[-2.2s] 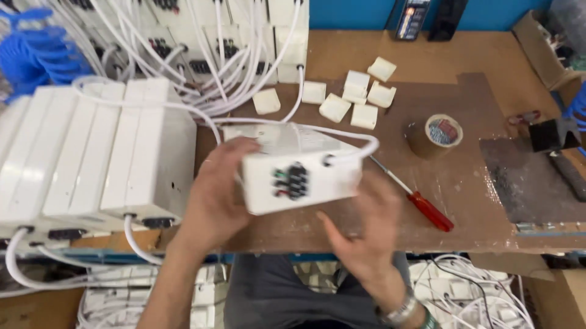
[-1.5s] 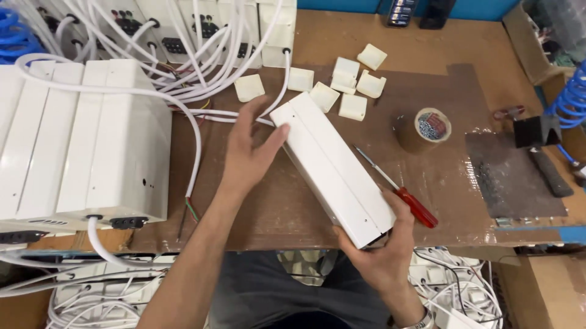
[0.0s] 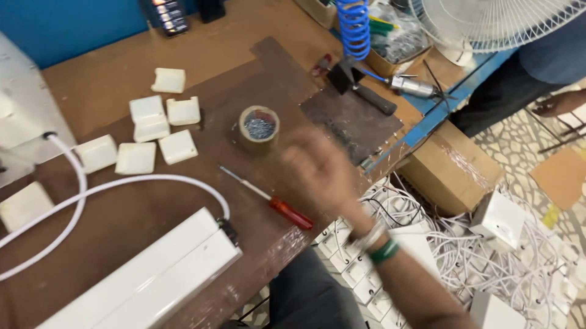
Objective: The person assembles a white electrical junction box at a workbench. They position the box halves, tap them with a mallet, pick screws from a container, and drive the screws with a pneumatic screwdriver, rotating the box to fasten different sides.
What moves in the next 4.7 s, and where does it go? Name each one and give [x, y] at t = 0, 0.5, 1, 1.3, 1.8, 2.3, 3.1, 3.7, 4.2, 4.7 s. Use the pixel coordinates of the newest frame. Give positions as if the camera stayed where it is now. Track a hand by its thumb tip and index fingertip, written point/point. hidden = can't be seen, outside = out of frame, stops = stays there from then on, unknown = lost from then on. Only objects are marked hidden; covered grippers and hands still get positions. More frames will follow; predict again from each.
white junction box with cable: hidden hidden [118, 286] [109, 296] [95, 310] [75, 313] [87, 324] [98, 307] [88, 304] [57, 306]
silver pneumatic screwdriver: [414, 87] [404, 91] [406, 64] [317, 89] [307, 162] [277, 159] [288, 170] stops
right hand: [288, 152]/[287, 137] [409, 108]/[412, 84] [400, 93]/[408, 55] [301, 104]/[306, 100] [294, 168]/[298, 165] [299, 169]/[298, 155] outside unknown

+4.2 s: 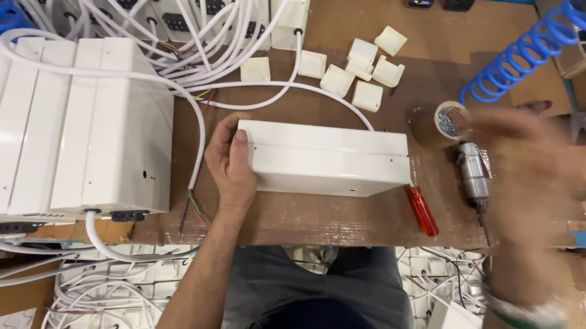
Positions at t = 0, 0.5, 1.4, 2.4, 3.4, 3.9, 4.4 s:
white junction box with cable: [323, 158] [310, 145] [299, 145] [291, 155] [315, 157] [290, 154] [288, 155]
red-faced mallet with black grip: [536, 108] [536, 108] [536, 108] [536, 108] outside [410, 209] [397, 204]
left hand: [241, 135]/[248, 117] [229, 128]/[242, 112] [328, 133]/[314, 118] [321, 133]/[306, 135] [338, 145]/[327, 136] [353, 141]/[327, 142] [349, 140]/[326, 142]
right hand: [462, 142]/[455, 116] [418, 122]/[383, 113] [402, 136]/[372, 121] [420, 167]/[426, 162] outside [414, 217]/[386, 238] [402, 214]/[372, 235]

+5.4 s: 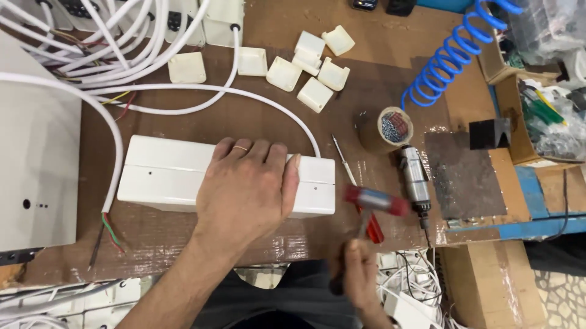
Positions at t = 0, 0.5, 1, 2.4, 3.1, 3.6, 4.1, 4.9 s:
white junction box with cable: [226, 177] [226, 177] [204, 197] [247, 173] hidden hidden [231, 190] [233, 186]
red-faced mallet with black grip: [361, 233] [352, 228] [383, 177] [383, 195] [383, 195] [383, 195] [383, 195] [381, 200]
green-handled screwdriver: [544, 111] [544, 111] [544, 111] [544, 111] [544, 111] [531, 106] [552, 203] [227, 271]
left hand: [295, 157]/[276, 160] [296, 156]/[275, 159] [285, 166]/[268, 158] [256, 147]/[230, 142] unknown
right hand: [358, 240]/[343, 256] [349, 232]/[330, 254] [383, 200]/[394, 189] [359, 206]/[370, 193] [470, 166]/[472, 163] [519, 114]/[527, 117] [546, 213]/[549, 204] [382, 218]/[396, 210]

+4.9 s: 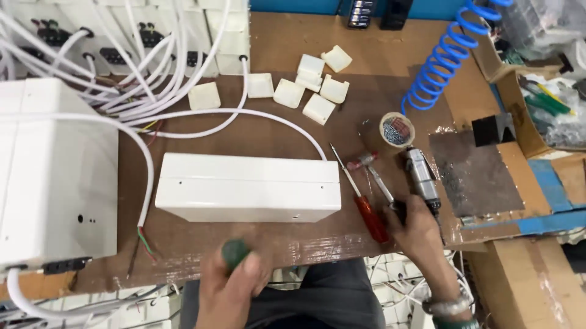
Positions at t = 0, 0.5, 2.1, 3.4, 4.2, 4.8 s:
red-faced mallet with black grip: [386, 196] [402, 216] [517, 70] [329, 181] [283, 106] [123, 112]
green-handled screwdriver: [235, 255] [311, 124] [327, 152] [38, 167] [112, 141] [127, 150]
left hand: [260, 259]/[267, 250] [344, 135]/[327, 155] [352, 167]/[329, 183] [49, 140]/[124, 171] [180, 139]/[159, 174] [187, 145]/[166, 176]
right hand: [389, 214]/[403, 204] [405, 228]/[385, 235] [492, 140]/[490, 142] [351, 190]/[356, 202] [300, 27]/[305, 39] [272, 91]/[285, 105]

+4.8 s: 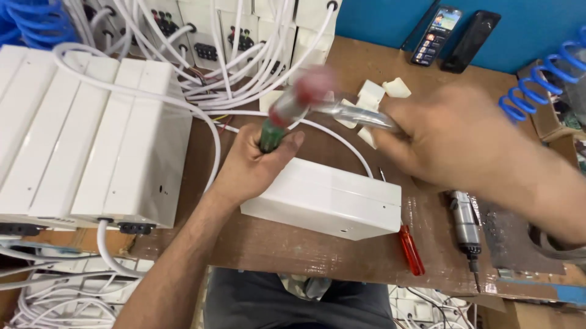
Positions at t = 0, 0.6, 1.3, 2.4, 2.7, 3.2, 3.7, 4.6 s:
white junction box with cable: [322, 199] [322, 199] [306, 233] [328, 203] [326, 201] [324, 201] [318, 203] [301, 203]
red-faced mallet with black grip: [371, 117] [455, 206] [478, 220] stops
green-handled screwdriver: [271, 136] [227, 137] [186, 223] [229, 182] [270, 177] [272, 175] [306, 147] [425, 178]
left hand: [295, 140]/[273, 164] [272, 127]/[260, 163] [223, 211]/[224, 204] [262, 157]/[270, 155] [290, 157]/[281, 163] [289, 155]/[267, 179] [340, 136]/[350, 153] [433, 157]/[412, 204]
right hand: [397, 112]/[406, 127] [413, 207]/[428, 218] [400, 238]/[364, 244] [424, 210]/[402, 181] [419, 181]/[426, 167] [358, 231]/[387, 182] [359, 230]/[388, 186] [360, 233]/[384, 206]

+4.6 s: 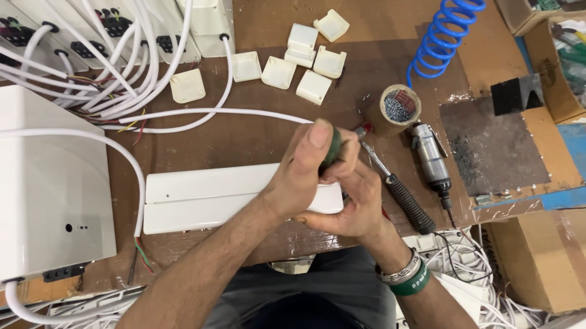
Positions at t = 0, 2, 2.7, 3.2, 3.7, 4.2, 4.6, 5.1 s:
red-faced mallet with black grip: [388, 178] [420, 179] [454, 181] [397, 187] outside [554, 86] [471, 116] [438, 175]
green-handled screwdriver: [331, 148] [230, 135] [222, 143] [322, 147] [331, 144] [336, 149] [337, 152] [329, 151]
left hand: [328, 122]/[329, 180] [275, 128]/[258, 158] [268, 136]/[258, 157] [369, 142]/[345, 187] [372, 143]/[348, 179] [370, 149]/[343, 184] [375, 147]/[341, 186] [371, 144]/[339, 189]
right hand: [298, 219]/[318, 181] [423, 184]/[425, 171] [563, 315]/[521, 282] [389, 200]/[400, 184] [497, 194]/[507, 200] [535, 94]/[568, 115] [425, 143]/[461, 153] [386, 117]/[396, 109]

